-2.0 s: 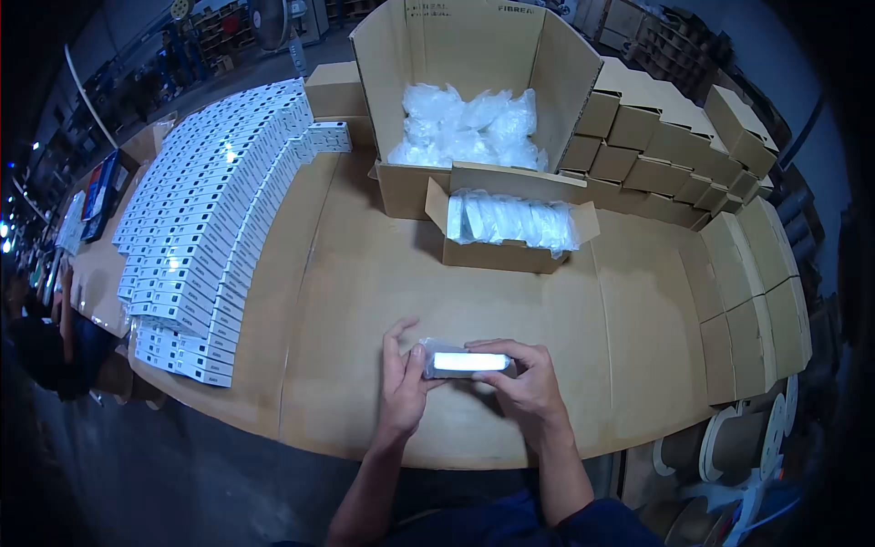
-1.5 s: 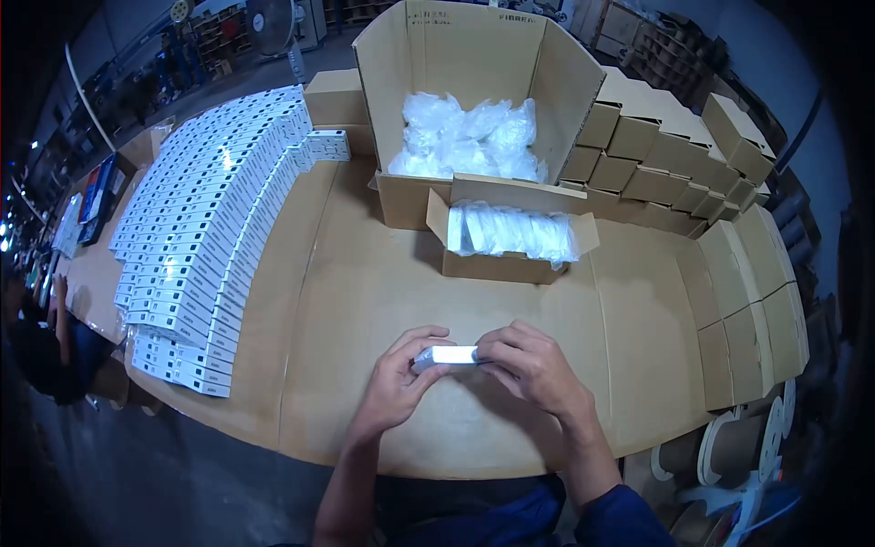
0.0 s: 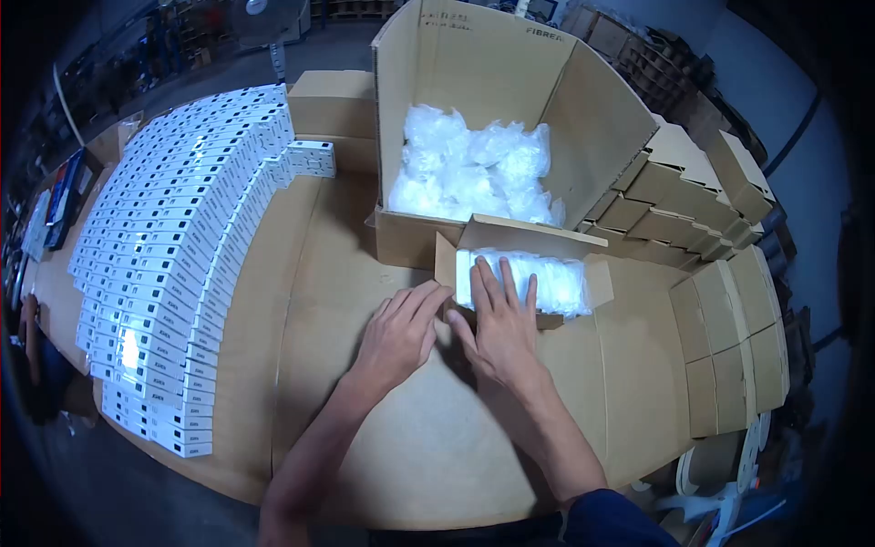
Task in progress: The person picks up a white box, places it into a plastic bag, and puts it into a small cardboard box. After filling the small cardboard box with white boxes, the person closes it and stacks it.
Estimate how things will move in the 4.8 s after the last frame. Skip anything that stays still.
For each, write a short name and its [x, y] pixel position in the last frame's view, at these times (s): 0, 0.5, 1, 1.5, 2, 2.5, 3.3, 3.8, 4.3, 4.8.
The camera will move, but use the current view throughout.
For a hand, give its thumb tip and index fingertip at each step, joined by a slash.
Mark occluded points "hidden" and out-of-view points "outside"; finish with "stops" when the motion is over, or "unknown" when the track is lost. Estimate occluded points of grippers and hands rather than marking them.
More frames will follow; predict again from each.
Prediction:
small white box in plastic bag: [465, 278] [465, 278] [457, 298] [447, 382] [452, 389] hidden hidden hidden hidden hidden
small cardboard box of bagged white boxes: [522, 284] [522, 284] [523, 309] [521, 389] [525, 392] [523, 397] [525, 394] [529, 403] [528, 400] [530, 396]
left hand: [429, 320]/[445, 291] [459, 316]/[436, 294] [452, 312]/[434, 297] [478, 309]/[470, 286] [470, 433]/[448, 345] [513, 438]/[497, 342] [522, 417]/[463, 343] [491, 430]/[477, 404] [470, 428]/[483, 413] [488, 435]/[508, 418]
right hand: [449, 315]/[480, 270] [575, 327]/[587, 321] [594, 299]/[584, 303] [586, 394]/[583, 380] [552, 423]/[585, 357] [539, 421]/[577, 368] [519, 416]/[582, 353] [555, 431]/[588, 416] [567, 424]/[574, 415] [582, 420]/[589, 419]

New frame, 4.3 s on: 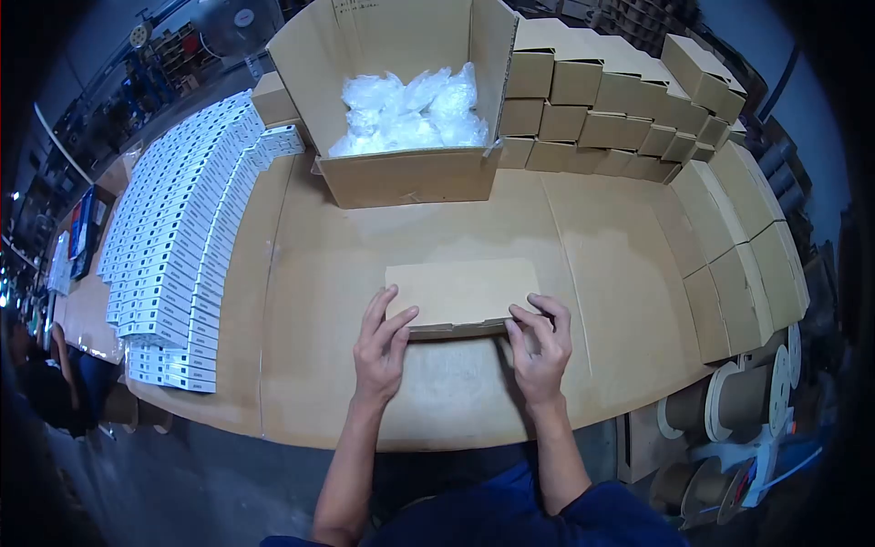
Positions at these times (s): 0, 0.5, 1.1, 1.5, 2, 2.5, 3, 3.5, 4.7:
small cardboard box of bagged white boxes: [462, 298] [464, 294] [463, 293] [463, 297] [463, 296] [477, 277] [661, 279] [693, 302] [670, 232]
left hand: [408, 329]/[415, 311] [428, 337]/[440, 315] [441, 339]/[450, 319] [452, 332]/[444, 331] [455, 329]/[439, 326] [444, 305]/[401, 270] [621, 255]/[617, 241] [666, 278]/[660, 257] [649, 221]/[634, 193]
right hand: [510, 324]/[513, 311] [527, 318]/[532, 316] [481, 329]/[485, 319] [482, 326]/[487, 332] [475, 326]/[496, 323] [495, 304]/[537, 262] [669, 337]/[682, 326] [687, 358]/[704, 350] [660, 299]/[682, 284]

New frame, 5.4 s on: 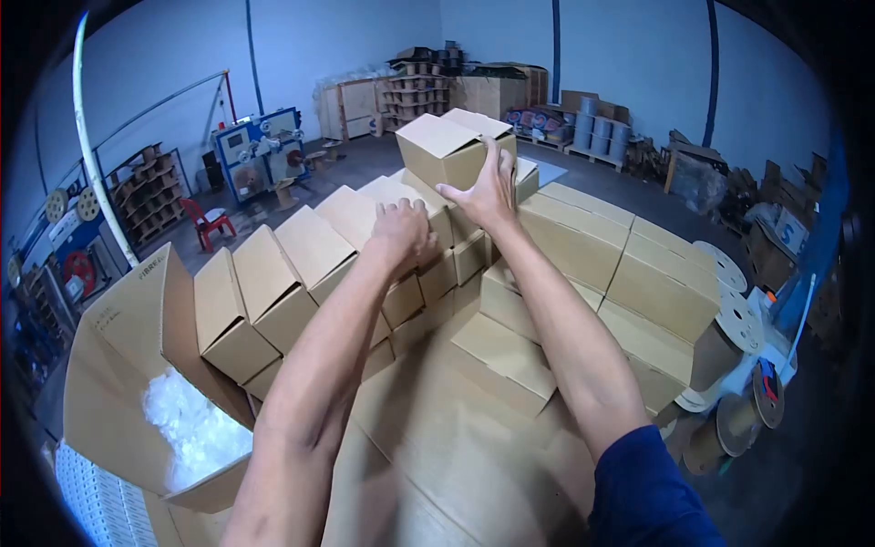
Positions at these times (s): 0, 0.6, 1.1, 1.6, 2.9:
small empty cardboard box: [442, 153] [420, 129] [342, 139] outside [278, 500]
left hand: [430, 238]/[412, 212] [408, 140]/[386, 151] [259, 140]/[272, 111] outside [239, 528]/[210, 518]
right hand: [442, 186]/[485, 140] [417, 155]/[464, 106] [446, 199]/[481, 104] outside/[390, 505] [287, 494]/[279, 463]

